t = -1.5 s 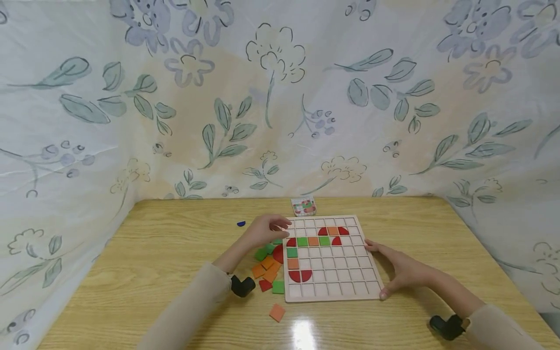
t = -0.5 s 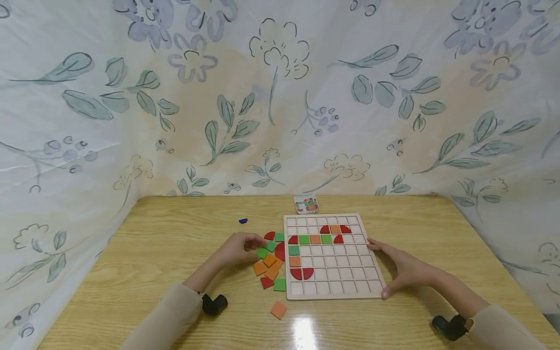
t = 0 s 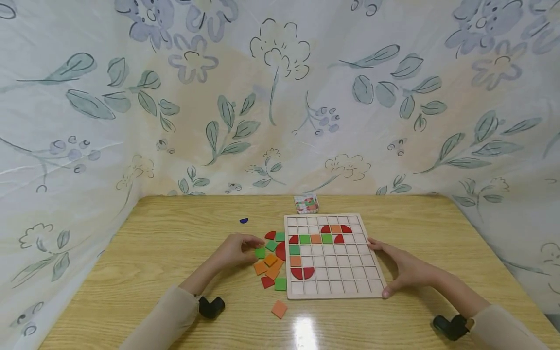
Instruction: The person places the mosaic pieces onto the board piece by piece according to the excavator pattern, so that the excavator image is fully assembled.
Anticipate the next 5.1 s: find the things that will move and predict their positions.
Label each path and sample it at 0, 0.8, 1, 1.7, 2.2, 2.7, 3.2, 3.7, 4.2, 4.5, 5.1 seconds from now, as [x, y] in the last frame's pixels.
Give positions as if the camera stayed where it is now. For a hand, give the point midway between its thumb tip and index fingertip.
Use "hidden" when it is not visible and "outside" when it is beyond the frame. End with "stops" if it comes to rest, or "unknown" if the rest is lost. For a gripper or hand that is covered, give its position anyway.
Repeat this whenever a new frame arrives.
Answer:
light green square tile: [260, 253] [290, 241] [304, 242] [327, 248] stops
left hand: [262, 252] [294, 244] [309, 245] [331, 251] [334, 251] [331, 247] [292, 232] [271, 239] [272, 245] [272, 245] [269, 241]

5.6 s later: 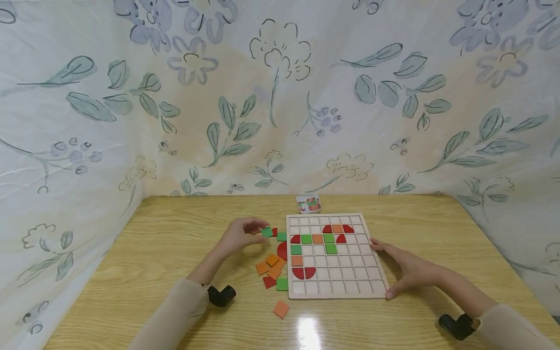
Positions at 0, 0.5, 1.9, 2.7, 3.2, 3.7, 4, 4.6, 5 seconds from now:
teal green square tile: [267, 231] [293, 238] [343, 249] stops
left hand: [270, 233] [297, 239] [347, 250] [328, 242] [288, 231] [283, 237] [280, 238] [282, 232] [294, 233]

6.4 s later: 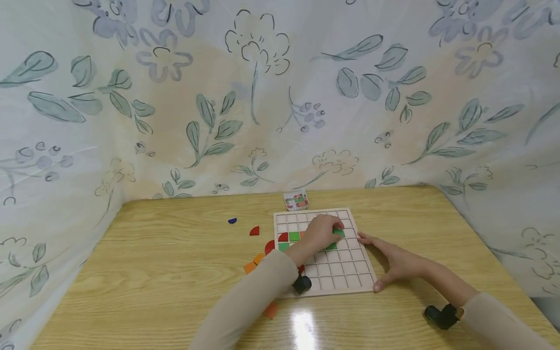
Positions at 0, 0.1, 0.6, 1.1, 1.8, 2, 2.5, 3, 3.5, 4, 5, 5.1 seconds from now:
light green square tile: [271, 285] [271, 285] [271, 285] [271, 285] [271, 285] [271, 285] [272, 284] [270, 287] [268, 277] [295, 266] [341, 242] [341, 243]
left hand: [345, 235] [345, 234] [346, 231] [322, 233] [277, 256] [277, 269] [277, 286] [275, 291] [276, 281] [301, 270] [348, 245] [348, 246]

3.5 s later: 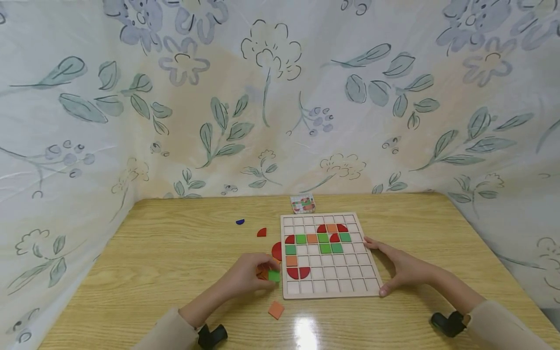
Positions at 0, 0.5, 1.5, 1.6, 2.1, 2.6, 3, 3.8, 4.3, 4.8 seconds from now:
light green square tile: [274, 276] [300, 267] [347, 246] stops
left hand: [281, 281] [306, 271] [354, 249] [354, 249] [355, 249] [357, 248] [345, 240] [245, 224] stops

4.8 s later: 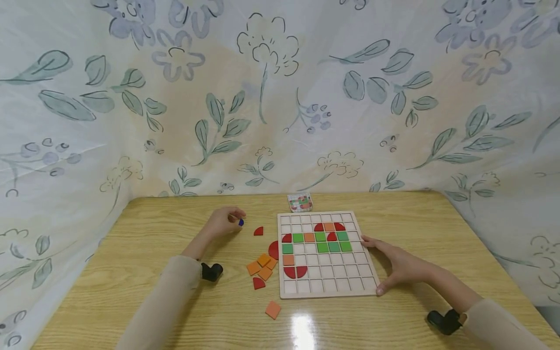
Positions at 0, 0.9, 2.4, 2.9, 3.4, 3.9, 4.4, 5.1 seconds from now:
small blue semicircle piece: [241, 223] [255, 220] [352, 233] stops
left hand: [245, 222] [259, 222] [358, 237] [357, 234] [357, 234] [358, 231] [357, 230] [271, 231]

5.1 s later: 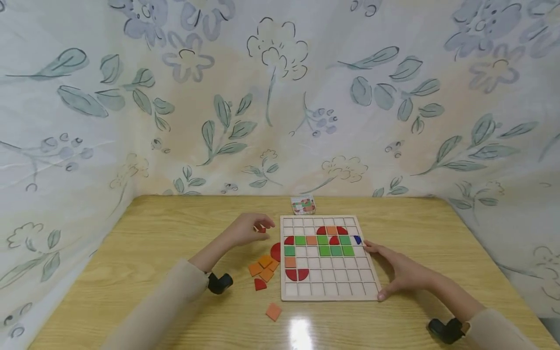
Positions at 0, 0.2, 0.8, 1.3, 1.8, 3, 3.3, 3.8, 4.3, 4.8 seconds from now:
orange square tile: [255, 268] [255, 268] [255, 268] [253, 268] [250, 253] [347, 250] [357, 247] stops
left hand: [274, 233] [262, 246] [258, 271] [257, 269] [256, 256] [353, 253] [363, 251] [366, 252] [360, 246] [318, 238]

